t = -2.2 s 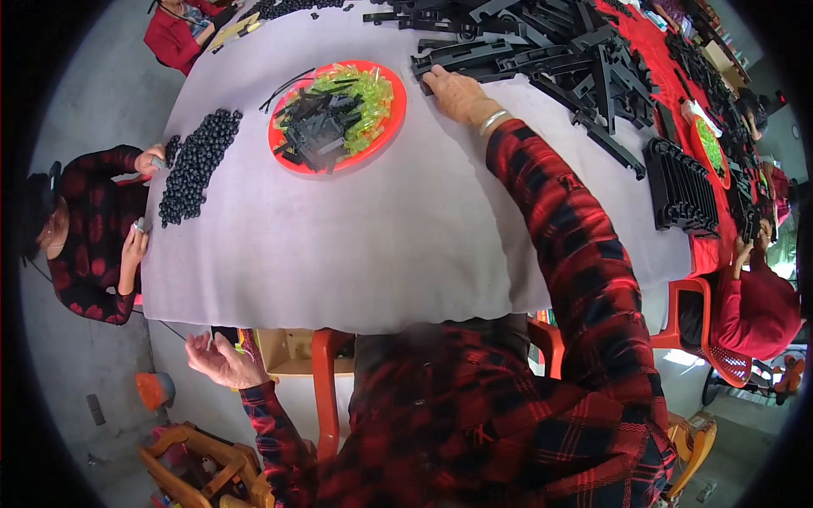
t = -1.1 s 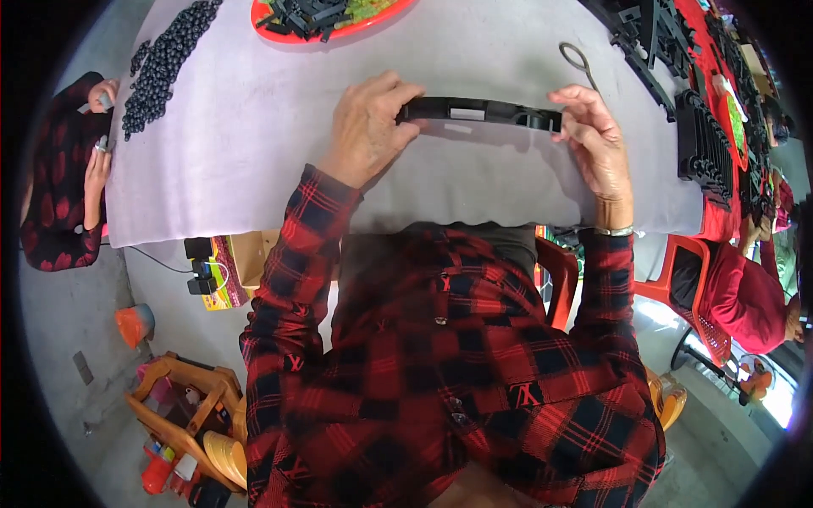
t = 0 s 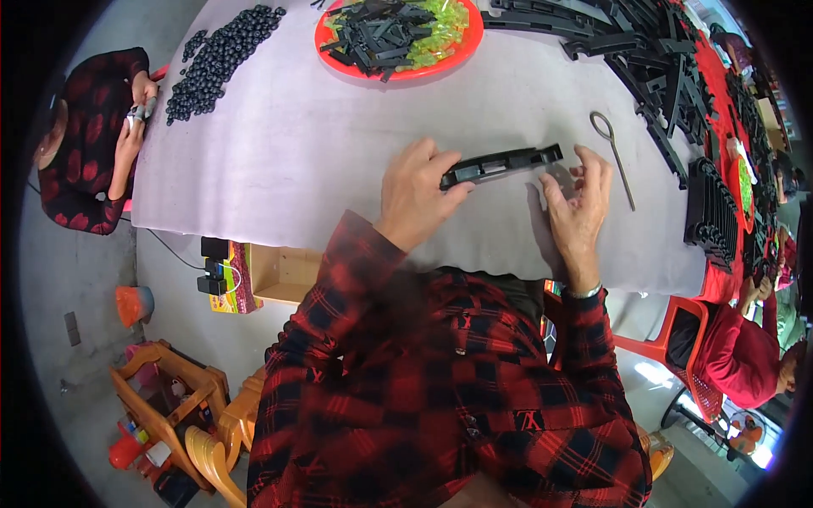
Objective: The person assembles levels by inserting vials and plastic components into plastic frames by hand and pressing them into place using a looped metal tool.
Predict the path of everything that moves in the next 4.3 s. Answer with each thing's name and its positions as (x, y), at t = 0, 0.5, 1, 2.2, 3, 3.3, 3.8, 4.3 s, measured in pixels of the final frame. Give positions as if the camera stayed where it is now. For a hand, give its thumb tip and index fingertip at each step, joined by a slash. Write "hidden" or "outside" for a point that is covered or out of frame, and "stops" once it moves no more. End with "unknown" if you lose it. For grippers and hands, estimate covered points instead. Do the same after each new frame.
black plastic level frame: (488, 166) (500, 161) (488, 186) (498, 196) (489, 200) (489, 201) (501, 197) (501, 198)
yellow-green bubble vial: hidden hidden hidden (516, 136) (499, 199) stops
left hand: (465, 186)/(456, 159) (514, 245)/(519, 197) (468, 207)/(469, 172) (484, 212)/(485, 182) (474, 214)/(482, 175) (478, 214)/(482, 185) (478, 213)/(490, 204) (475, 213)/(494, 206)
right hand: (545, 181)/(568, 153) (513, 185)/(515, 171) (516, 194)/(513, 180) (529, 141)/(526, 137) (519, 205)/(519, 195) (516, 199)/(520, 187) (509, 207)/(517, 193) (491, 235)/(514, 187)

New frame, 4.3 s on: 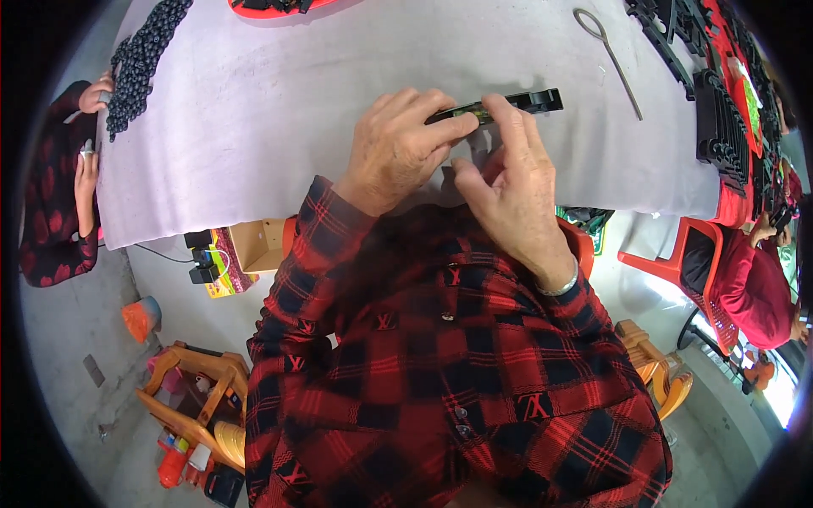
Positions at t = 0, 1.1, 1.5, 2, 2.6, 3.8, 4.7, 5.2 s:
black plastic level frame: (478, 113) (475, 110) (473, 112) (476, 120) (472, 125) (474, 122) (465, 120) (461, 120)
yellow-green bubble vial: (480, 114) (476, 106) (472, 107) (480, 117) (481, 114) (486, 108) (462, 112) (462, 114)
left hand: (450, 136)/(471, 124) (452, 138)/(462, 119) (454, 137)/(458, 119) (462, 115)/(454, 100) (468, 118)/(467, 112) (473, 111)/(473, 104) (437, 126)/(441, 98) (433, 150)/(434, 115)
right hand: (472, 160)/(492, 97) (488, 145)/(496, 108) (474, 144)/(483, 110) (471, 142)/(489, 123) (472, 139)/(489, 122) (484, 138)/(492, 111) (478, 136)/(475, 108) (480, 142)/(469, 116)

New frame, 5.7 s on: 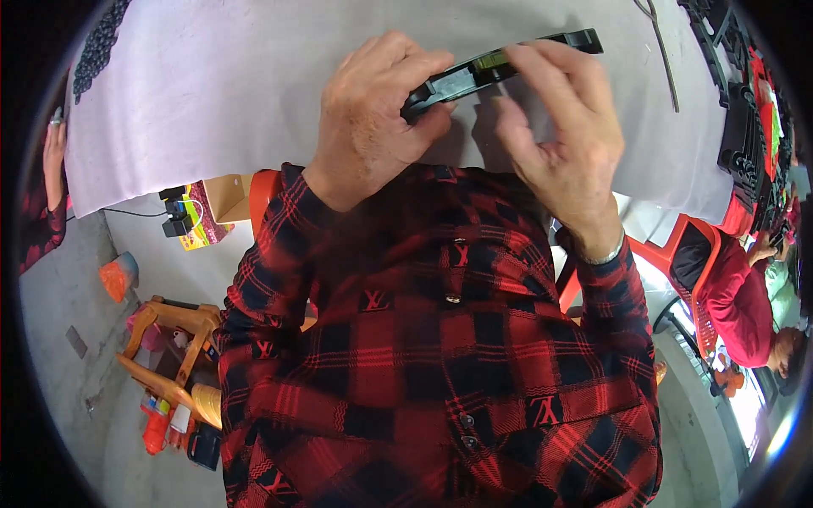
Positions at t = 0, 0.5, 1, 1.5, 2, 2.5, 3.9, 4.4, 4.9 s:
yellow-green bubble vial: (490, 60) (494, 61) (488, 61) (493, 59) (496, 59) (494, 53) (472, 65) (479, 64) (486, 62)
left hand: (435, 100)/(448, 61) (460, 101)/(472, 53) (467, 92)/(479, 49) (475, 97)/(490, 43) (488, 95)/(499, 42) (491, 62)/(490, 48) (473, 78)/(491, 49) (441, 64)/(470, 37) (442, 60)/(463, 38)
right hand: (512, 94)/(513, 59) (509, 83)/(526, 53) (493, 64)/(506, 57) (517, 61)/(516, 52) (515, 57)/(516, 51) (509, 56)/(511, 50) (499, 100)/(482, 65) (489, 95)/(475, 73) (640, 57)/(629, 46)

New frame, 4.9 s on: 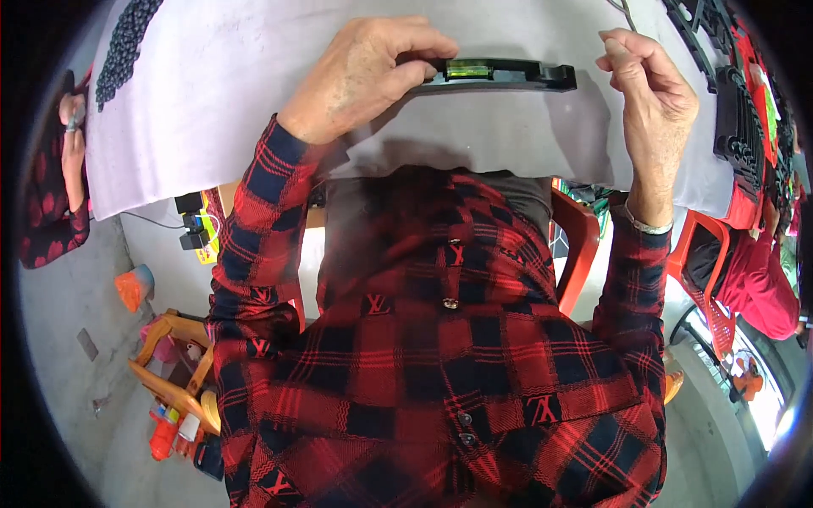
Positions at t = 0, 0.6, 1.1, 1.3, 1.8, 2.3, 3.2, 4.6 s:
small black plastic strip: hidden hidden hidden hidden hidden outside (488, 69) (492, 73)
left hand: (427, 71)/(445, 50) (428, 114)/(427, 62) (432, 105)/(433, 66) (434, 110)/(436, 70) (437, 105)/(435, 64) (436, 31)/outside (443, 95)/(443, 50) (466, 104)/(466, 39)
right hand: (610, 46)/(600, 37) outside outside outside outside outside (512, 62)/(508, 69) (515, 63)/(521, 68)

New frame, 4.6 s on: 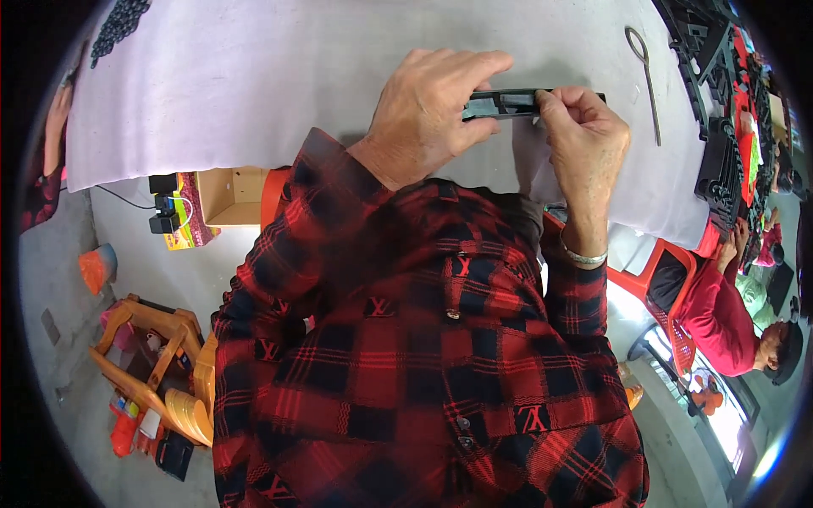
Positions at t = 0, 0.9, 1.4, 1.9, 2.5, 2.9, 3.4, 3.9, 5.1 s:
black plastic level frame: (508, 103) (528, 101) (528, 99) (530, 97) (533, 93) (537, 95) (534, 93) (547, 94) (542, 102)
small black plastic strip: (518, 99) (534, 99) (533, 95) (531, 97) (533, 93) (539, 92) (537, 90) (554, 93) (543, 100)
left hand: (492, 125)/(514, 67) (490, 125)/(519, 107) (488, 129)/(515, 106) (489, 125)/(515, 106) (495, 117)/(530, 99) (492, 112)/(532, 99) (491, 113)/(539, 99) stops
right hand: (544, 95)/(545, 100) (559, 95)/(551, 97) (542, 108)/(543, 93) (536, 129)/(546, 99) (556, 124)/(555, 98) (563, 86)/(565, 64) (554, 87)/(547, 72) (636, 69)/(645, 65) (691, 68)/(647, 93)

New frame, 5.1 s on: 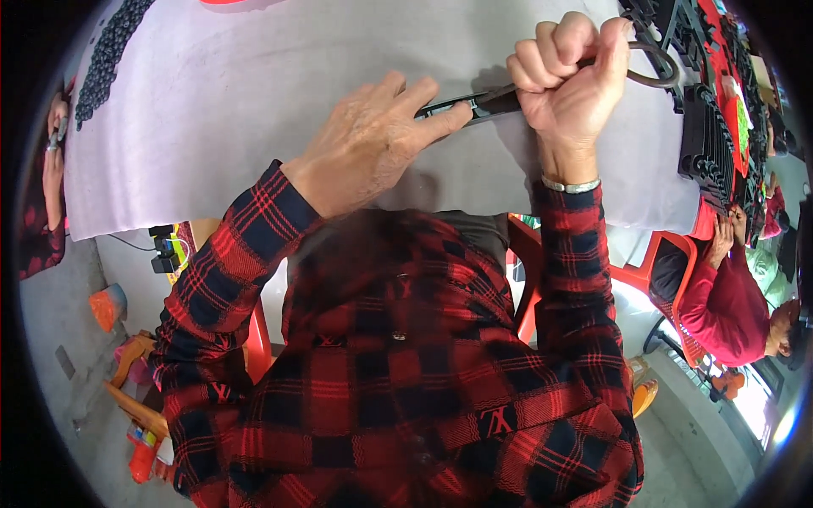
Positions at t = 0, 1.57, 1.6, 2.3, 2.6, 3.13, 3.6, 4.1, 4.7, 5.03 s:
looped metal tool: (584, 63) (581, 61) (582, 62) (568, 63) (583, 65) (579, 61) (579, 60) (578, 59) (616, 90) (620, 83)
left hand: (420, 132)/(464, 110) (416, 130)/(462, 109) (416, 130)/(462, 109) (403, 136)/(453, 111) (395, 134)/(451, 112) (404, 136)/(456, 111) (403, 135)/(455, 112) (396, 133)/(453, 111) (404, 130)/(454, 107) (405, 133)/(452, 111)
right hand: (627, 26)/(581, 69) (628, 32)/(568, 72) (626, 31)/(568, 71) (573, 19)/(535, 77) (592, 20)/(549, 74) (589, 15)/(548, 75) unknown

